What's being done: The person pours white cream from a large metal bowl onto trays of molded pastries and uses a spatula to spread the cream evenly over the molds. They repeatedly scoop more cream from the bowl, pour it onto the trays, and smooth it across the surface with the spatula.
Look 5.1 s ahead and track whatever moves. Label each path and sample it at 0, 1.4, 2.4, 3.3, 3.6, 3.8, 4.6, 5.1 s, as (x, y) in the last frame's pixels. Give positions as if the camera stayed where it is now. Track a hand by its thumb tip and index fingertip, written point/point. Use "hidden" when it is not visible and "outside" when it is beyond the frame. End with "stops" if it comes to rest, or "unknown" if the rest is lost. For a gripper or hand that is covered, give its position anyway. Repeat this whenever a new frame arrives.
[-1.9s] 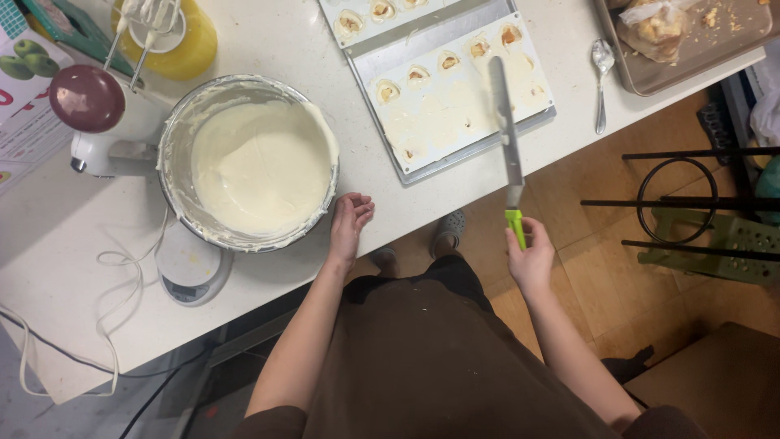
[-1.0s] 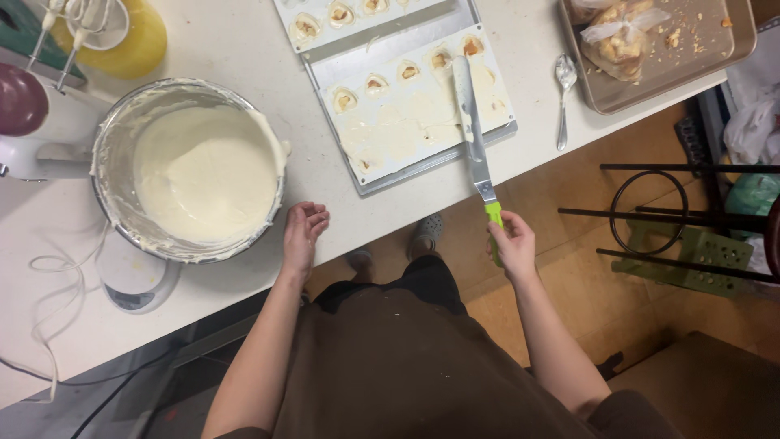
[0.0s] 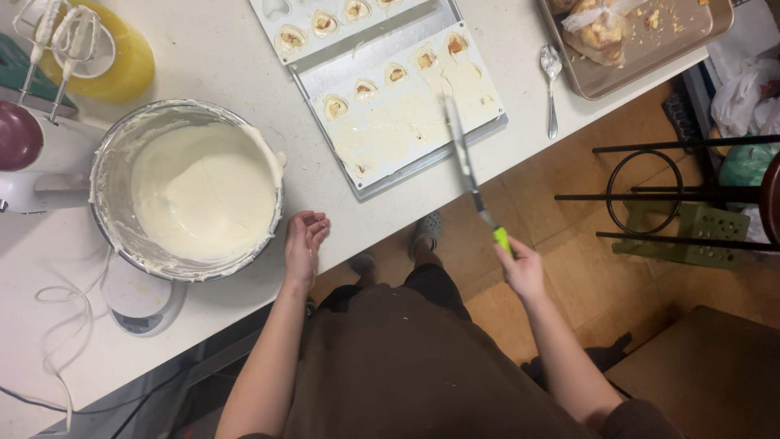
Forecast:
offset spatula with green handle: (470, 180) (473, 165) (462, 158) (480, 176) (443, 191) (466, 194) (498, 215) (451, 193)
left hand: (297, 216)/(313, 211) (287, 217)/(304, 212) (276, 222)/(293, 217) (297, 211)/(315, 207) (296, 209)/(316, 205) (295, 210)/(315, 205) (280, 219)/(297, 213) (283, 217)/(301, 211)
right hand: (493, 242)/(494, 230) (514, 206)/(507, 197) (494, 209)/(500, 191) (492, 235)/(498, 225) (475, 254)/(482, 238) (494, 254)/(500, 238) (525, 268)/(531, 254) (481, 245)/(485, 228)

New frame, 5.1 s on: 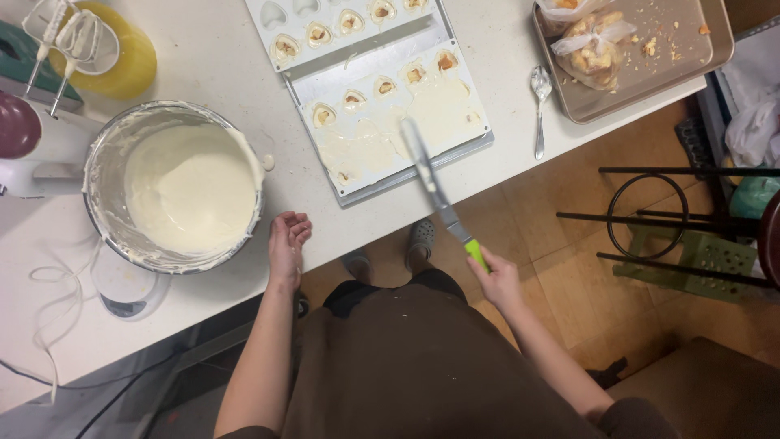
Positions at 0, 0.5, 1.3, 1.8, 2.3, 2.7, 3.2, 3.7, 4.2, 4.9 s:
offset spatula with green handle: (442, 204) (442, 194) (394, 219) (392, 222) (429, 255) (392, 234) (412, 236) (403, 213) (383, 208) (394, 183)
left hand: (275, 216)/(294, 210) (287, 212)/(306, 208) (292, 210)/(313, 206) stops
right hand: (467, 258)/(474, 241) (457, 253)/(463, 237) (424, 278)/(428, 260) (413, 279)/(421, 262) (447, 314)/(458, 298) (416, 293)/(426, 275) (434, 300)/(445, 283) (425, 283)/(432, 265) (414, 272)/(415, 255) (415, 247)/(417, 228)

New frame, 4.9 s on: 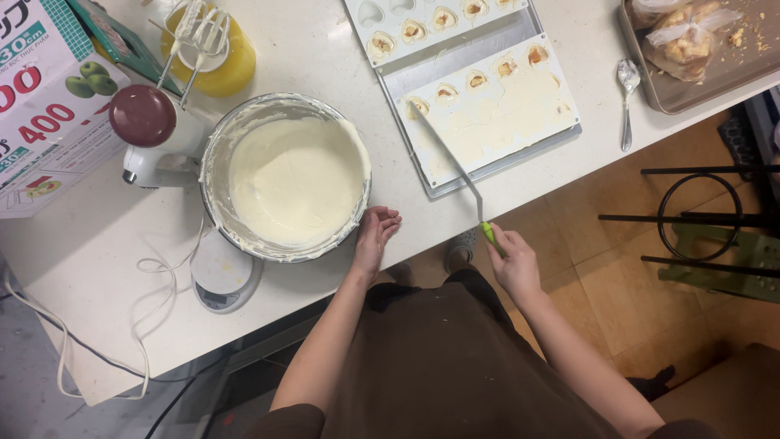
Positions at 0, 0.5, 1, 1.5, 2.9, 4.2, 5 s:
offset spatula with green handle: (467, 179) (533, 139) (552, 129) (539, 123) (521, 197) (578, 208) (554, 145)
left hand: (372, 209)/(388, 206) (370, 207)/(387, 204) (358, 211)/(374, 206) (339, 221)/(353, 216) (343, 215)/(362, 212) (330, 214)/(344, 207) (337, 209)/(352, 205)
right hand: (488, 243)/(491, 223) (532, 210)/(543, 191) (547, 201)/(556, 183) (560, 183)/(562, 169) (545, 264)/(545, 251) (622, 269)/(627, 251) (576, 203)/(570, 192)

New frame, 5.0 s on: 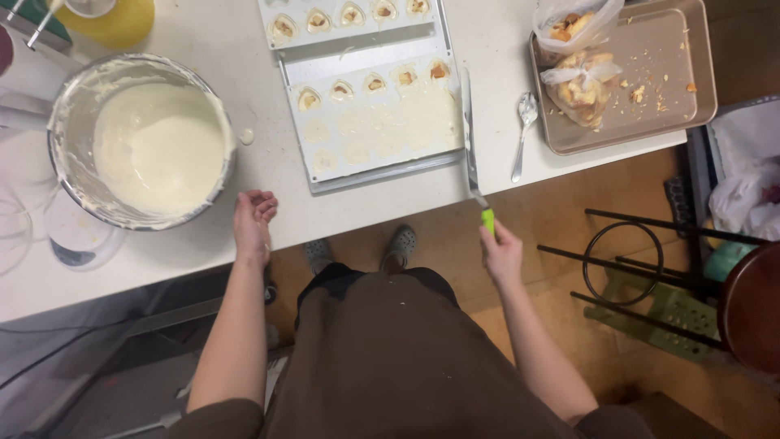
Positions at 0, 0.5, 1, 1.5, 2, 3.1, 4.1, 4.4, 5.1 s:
offset spatula with green handle: (472, 165) (409, 152) (347, 186) (455, 132) (434, 109) (448, 85) (473, 126) (486, 162) (465, 142)
left hand: (237, 187)/(260, 186) (266, 184)/(288, 185) (269, 180)/(293, 181) (243, 195)/(263, 190) (225, 208)/(240, 203) (292, 179)/(286, 175) (298, 169)/(300, 167) (302, 175)/(305, 173) (292, 176)/(296, 174)
right hand: (481, 225)/(481, 214) (430, 209)/(430, 198) (384, 235)/(377, 226) (492, 184)/(484, 179) (478, 143)/(477, 130) (477, 137)/(484, 124) (499, 172)/(508, 160) (516, 214)/(527, 201) (486, 186)/(481, 194)

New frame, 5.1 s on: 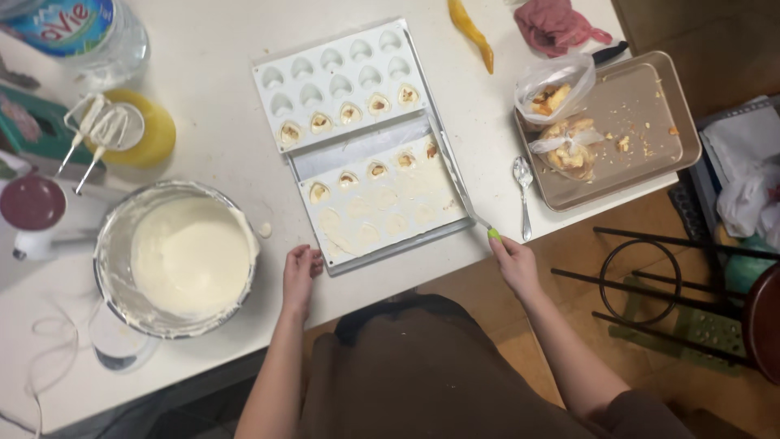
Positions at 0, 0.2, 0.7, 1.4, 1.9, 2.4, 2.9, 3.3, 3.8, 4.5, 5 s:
offset spatula with green handle: (464, 198) (459, 199) (454, 198) (398, 227) (380, 252) (418, 218) (393, 200) (326, 197) (315, 205) (324, 196) (297, 193)
large metal mixing bowl: (175, 260) (175, 260) (175, 260) (175, 260) (175, 260) (175, 260) (175, 260) (175, 260) (175, 260) (173, 259) (192, 266)
left hand: (306, 249)/(310, 245) (302, 247)/(306, 244) (299, 243)/(302, 239) (317, 247)/(321, 240) (319, 253)/(326, 247) (319, 248)/(324, 241) (326, 251)/(325, 244) (259, 309)/(265, 304) (164, 325)/(180, 310) (146, 302)/(164, 281) (162, 301)/(180, 286)
right hand: (491, 238)/(487, 244) (494, 238)/(489, 242) (487, 245)/(485, 237) (426, 279)/(426, 273) (408, 289)/(400, 289) (450, 262)/(436, 269) (445, 243)/(433, 252) (385, 236)/(379, 236) (363, 251)/(358, 247) (366, 253)/(364, 255) (346, 243)/(340, 246)

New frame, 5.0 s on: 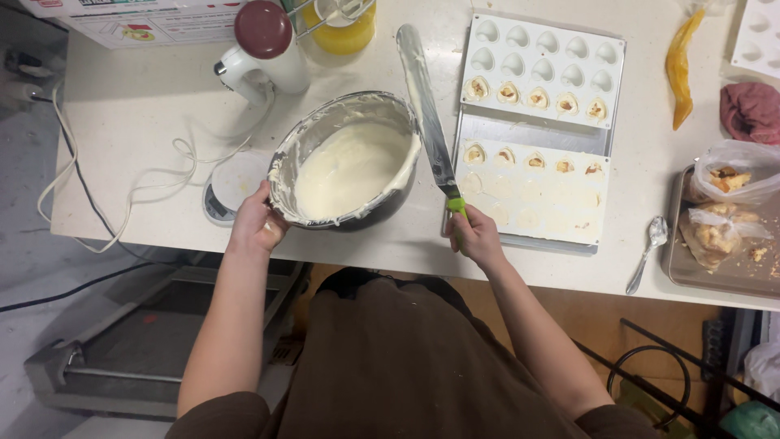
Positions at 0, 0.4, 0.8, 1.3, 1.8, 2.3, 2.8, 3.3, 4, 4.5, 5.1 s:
offset spatula with green handle: (436, 146) (422, 153) (457, 139) (462, 200) (469, 187) (577, 162) (621, 185) (634, 184) (635, 218) (636, 224) (637, 227)
large metal mixing bowl: (345, 161) (344, 154) (363, 166) (362, 168) (366, 168) (475, 94) (689, 77) (778, 91) outside outside outside
left hand: (265, 180)/(284, 174) (274, 184)/(292, 179) (286, 185)/(304, 177) (289, 177)/(306, 174) (298, 176)/(313, 180) (366, 109)/(366, 138) (570, 87)/(517, 119) (617, 145)/(559, 154) (634, 182)/(590, 178) (656, 196)/(608, 190) (651, 198)/(602, 190)
right hand: (455, 214)/(446, 213) (446, 228)/(439, 227) (488, 218)/(481, 226) (512, 244)/(509, 241) (513, 231)/(513, 248) (625, 250)/(612, 254) (661, 265)/(647, 254) (685, 254)/(694, 233) (676, 272)/(678, 255) (670, 277)/(669, 264) (671, 284)/(673, 267)

